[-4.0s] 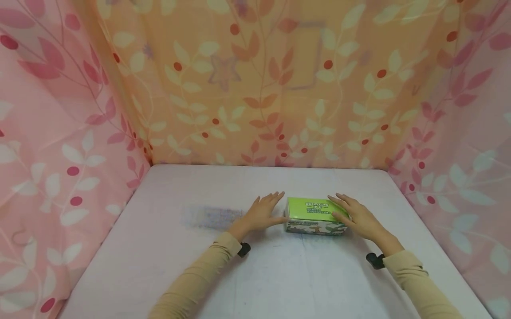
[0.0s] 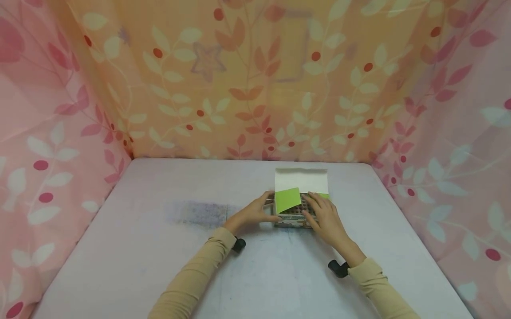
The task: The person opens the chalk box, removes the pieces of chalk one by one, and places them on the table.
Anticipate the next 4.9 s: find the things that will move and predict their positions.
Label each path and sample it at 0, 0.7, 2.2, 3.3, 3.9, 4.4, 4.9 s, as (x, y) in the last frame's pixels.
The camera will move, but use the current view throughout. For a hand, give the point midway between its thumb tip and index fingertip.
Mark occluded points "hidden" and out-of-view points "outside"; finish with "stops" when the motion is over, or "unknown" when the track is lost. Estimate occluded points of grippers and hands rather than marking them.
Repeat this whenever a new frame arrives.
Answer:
left hand: (278, 206) (278, 212) (287, 200) (290, 201) (297, 203) (297, 203) (294, 192)
right hand: (303, 206) (267, 215) (319, 197) (315, 199) (307, 205) stops

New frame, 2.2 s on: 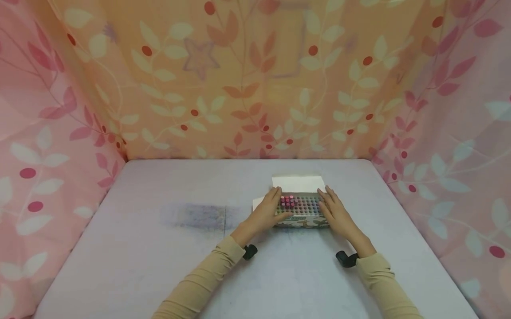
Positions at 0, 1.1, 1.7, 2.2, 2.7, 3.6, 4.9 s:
mauve chalk stick: hidden hidden hidden hidden (293, 192) (253, 197) (232, 219)
left hand: (286, 201) (289, 202) (297, 204) (296, 203) (293, 193) (250, 193) (230, 210)
right hand: (319, 197) (315, 199) (306, 206) stops

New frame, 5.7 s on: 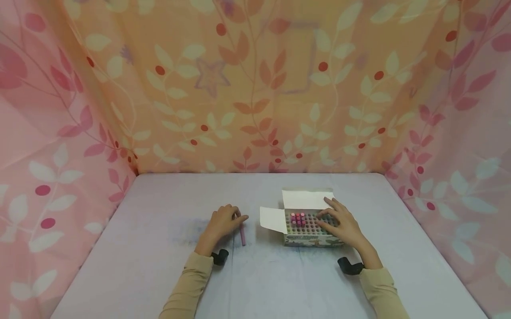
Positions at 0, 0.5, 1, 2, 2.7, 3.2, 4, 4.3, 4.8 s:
bright pink chalk stick: hidden hidden hidden hidden hidden (301, 210) (260, 216) (246, 216) (239, 220)
left hand: (242, 220) (258, 211) (290, 212) (303, 216) (303, 215) (299, 202) (258, 204) (244, 205) (236, 209)

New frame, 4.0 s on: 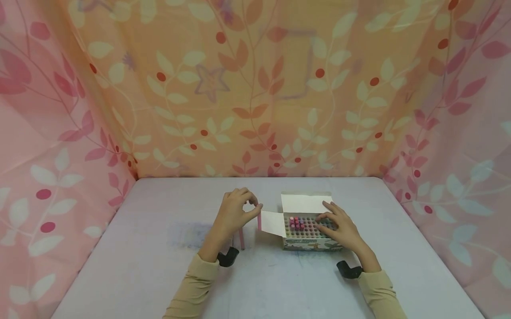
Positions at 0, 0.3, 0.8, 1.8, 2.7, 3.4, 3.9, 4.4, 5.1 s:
bright pink chalk stick: (259, 219) (246, 218) (239, 223) (235, 235) stops
left hand: (257, 207) (243, 208) (236, 213) (235, 225) (235, 225) (238, 225) (241, 228) stops

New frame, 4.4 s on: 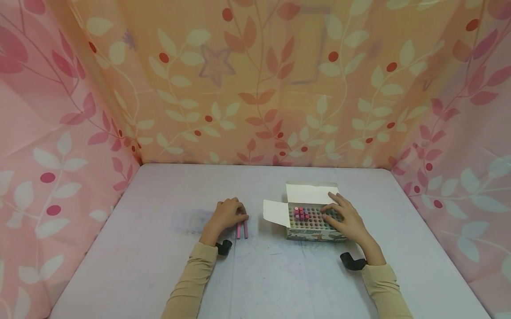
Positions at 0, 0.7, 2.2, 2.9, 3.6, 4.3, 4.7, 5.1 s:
dark purple chalk stick: hidden hidden hidden hidden hidden (303, 206) (291, 209) (274, 209)
left hand: (245, 218) (246, 217) (305, 213) (308, 216) (308, 210) (300, 200) (287, 201) (269, 201)

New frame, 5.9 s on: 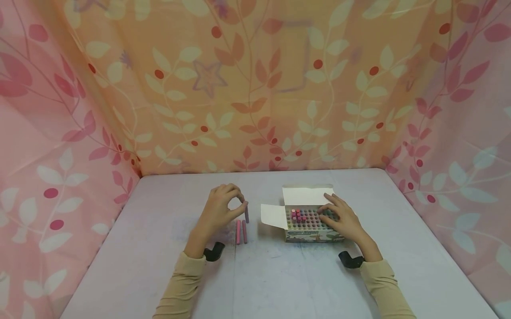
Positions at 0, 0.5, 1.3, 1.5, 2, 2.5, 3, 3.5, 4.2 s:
dark purple chalk stick: (247, 213) (235, 219) (233, 232) (232, 233) (233, 232) (233, 232) (232, 237) hidden hidden
left hand: (243, 206) (233, 209) (231, 221) (232, 221) (231, 222) (231, 222) (240, 222) (246, 231) (246, 231)

